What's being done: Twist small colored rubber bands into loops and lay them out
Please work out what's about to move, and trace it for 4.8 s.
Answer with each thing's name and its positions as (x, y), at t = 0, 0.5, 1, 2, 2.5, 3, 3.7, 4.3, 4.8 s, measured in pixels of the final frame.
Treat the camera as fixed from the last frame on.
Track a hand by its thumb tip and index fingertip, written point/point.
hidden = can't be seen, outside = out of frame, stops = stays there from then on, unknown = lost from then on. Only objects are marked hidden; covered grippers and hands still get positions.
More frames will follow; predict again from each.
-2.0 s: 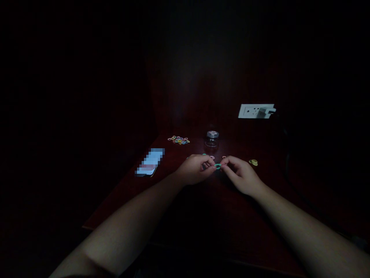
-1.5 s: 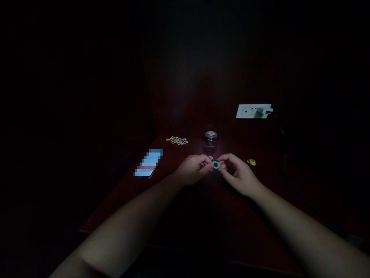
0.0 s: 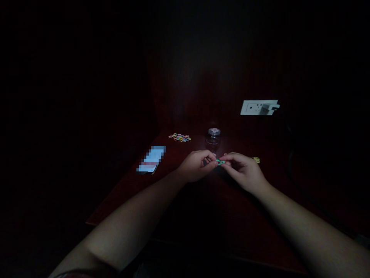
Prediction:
green rubber band: (220, 163) (220, 164) (219, 165) (219, 164) (217, 165) (215, 172) (217, 171) (218, 167) (218, 166)
left hand: (218, 165)/(216, 163) (218, 166)/(218, 165) (217, 165)/(217, 166) (216, 167)/(215, 166) (215, 166)/(215, 166) (213, 173)/(215, 172) (217, 167)/(215, 167) stops
right hand: (222, 164)/(219, 161) (222, 164)/(221, 163) (222, 164)/(221, 165) (223, 164)/(223, 163) (220, 167)/(220, 167) (216, 173)/(217, 176) (215, 175)/(222, 179) (218, 170)/(221, 174) (220, 168)/(220, 171)

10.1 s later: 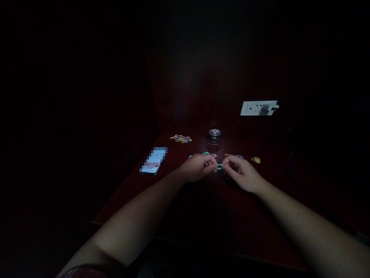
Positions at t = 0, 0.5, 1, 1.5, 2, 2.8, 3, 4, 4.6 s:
left hand: (217, 167)/(217, 169) (217, 168)/(216, 170) (217, 170)/(217, 168) (218, 170)/(217, 168) (218, 170)/(218, 165) (216, 167)/(217, 167) (216, 167)/(220, 166) (218, 165)/(221, 160) (217, 162)/(219, 160)
right hand: (222, 166)/(223, 169) (222, 166)/(223, 170) (222, 165)/(224, 169) (222, 167)/(223, 171) (222, 166)/(224, 171) (221, 167)/(223, 171) (221, 166)/(224, 170) (222, 165)/(221, 166) (223, 164)/(223, 160)

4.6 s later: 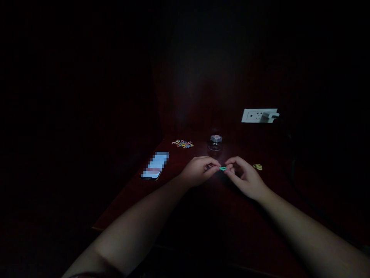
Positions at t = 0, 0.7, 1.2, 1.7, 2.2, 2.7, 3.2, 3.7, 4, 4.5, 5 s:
right hand: (225, 170)/(225, 167) (225, 171)/(224, 168) (226, 169)/(224, 170) (225, 170)/(224, 170) (224, 172)/(224, 173) (224, 172)/(224, 174) (224, 173)/(224, 175) (224, 173)/(226, 177) (223, 173)/(227, 177) (224, 173)/(225, 176) (223, 174)/(221, 173)

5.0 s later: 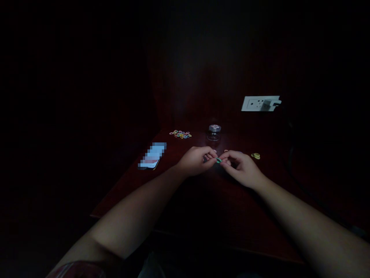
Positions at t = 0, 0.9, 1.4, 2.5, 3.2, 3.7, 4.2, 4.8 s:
green rubber band: (219, 161) (219, 159) (219, 159) (218, 159) (218, 159) (218, 159) (217, 159) (212, 154)
right hand: (221, 163)/(219, 162) (221, 161)/(222, 164) (221, 160)/(222, 163) (219, 161)/(220, 164) (221, 161)/(223, 166) (220, 161)/(220, 165) (217, 163)/(218, 167) (211, 157)/(214, 163)

